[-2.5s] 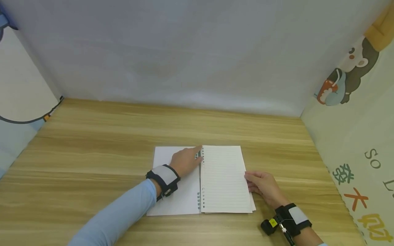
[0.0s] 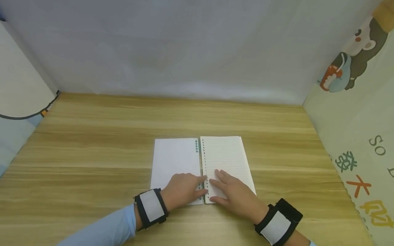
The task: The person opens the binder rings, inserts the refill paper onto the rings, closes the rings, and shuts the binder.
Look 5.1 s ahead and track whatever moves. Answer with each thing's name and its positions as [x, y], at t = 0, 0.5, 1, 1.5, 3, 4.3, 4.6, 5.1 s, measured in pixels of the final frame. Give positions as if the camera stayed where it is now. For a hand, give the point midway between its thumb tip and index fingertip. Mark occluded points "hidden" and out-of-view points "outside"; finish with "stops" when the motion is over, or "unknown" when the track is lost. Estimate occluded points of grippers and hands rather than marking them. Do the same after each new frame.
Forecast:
left hand: [204, 182] [205, 178] [205, 185] [205, 185] [190, 141] [193, 141] stops
right hand: [208, 186] [208, 187] [209, 188] [208, 186] [201, 139] stops

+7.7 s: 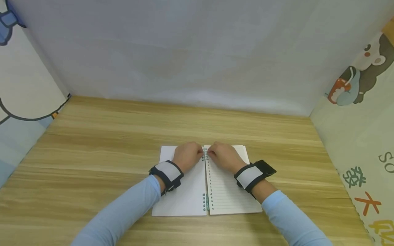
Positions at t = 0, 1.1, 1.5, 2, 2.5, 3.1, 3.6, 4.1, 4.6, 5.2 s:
left hand: [201, 152] [200, 154] [201, 157] [202, 157] [202, 157] [200, 167] [201, 186] [200, 189] stops
right hand: [205, 151] [206, 153] [206, 156] [205, 156] [205, 157] [211, 171] [212, 186] [210, 189] [208, 188] [207, 189]

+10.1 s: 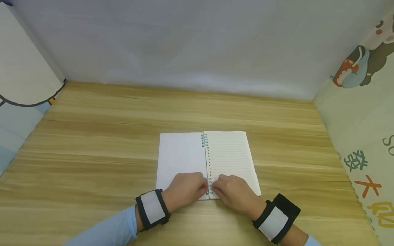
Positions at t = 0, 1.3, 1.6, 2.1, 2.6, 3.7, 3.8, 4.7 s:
purple ring binder: [206, 165] [206, 164] [206, 165] [206, 165] [206, 165] [206, 162] [206, 162] [223, 161]
left hand: [203, 186] [203, 188] [201, 191] [199, 188] [197, 189] [173, 160] [179, 160] [210, 163]
right hand: [210, 185] [210, 188] [217, 170] [213, 148] [212, 147] [212, 146] [213, 144] [222, 129]

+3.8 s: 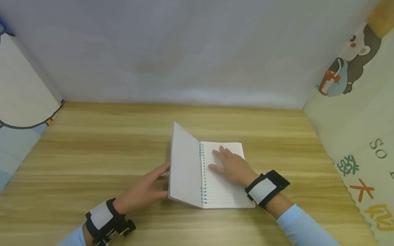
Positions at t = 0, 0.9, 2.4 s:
purple ring binder: [203, 173] [219, 171] [228, 174]
left hand: [175, 172] [207, 174] [211, 183]
right hand: [209, 155] [216, 139] [243, 156]

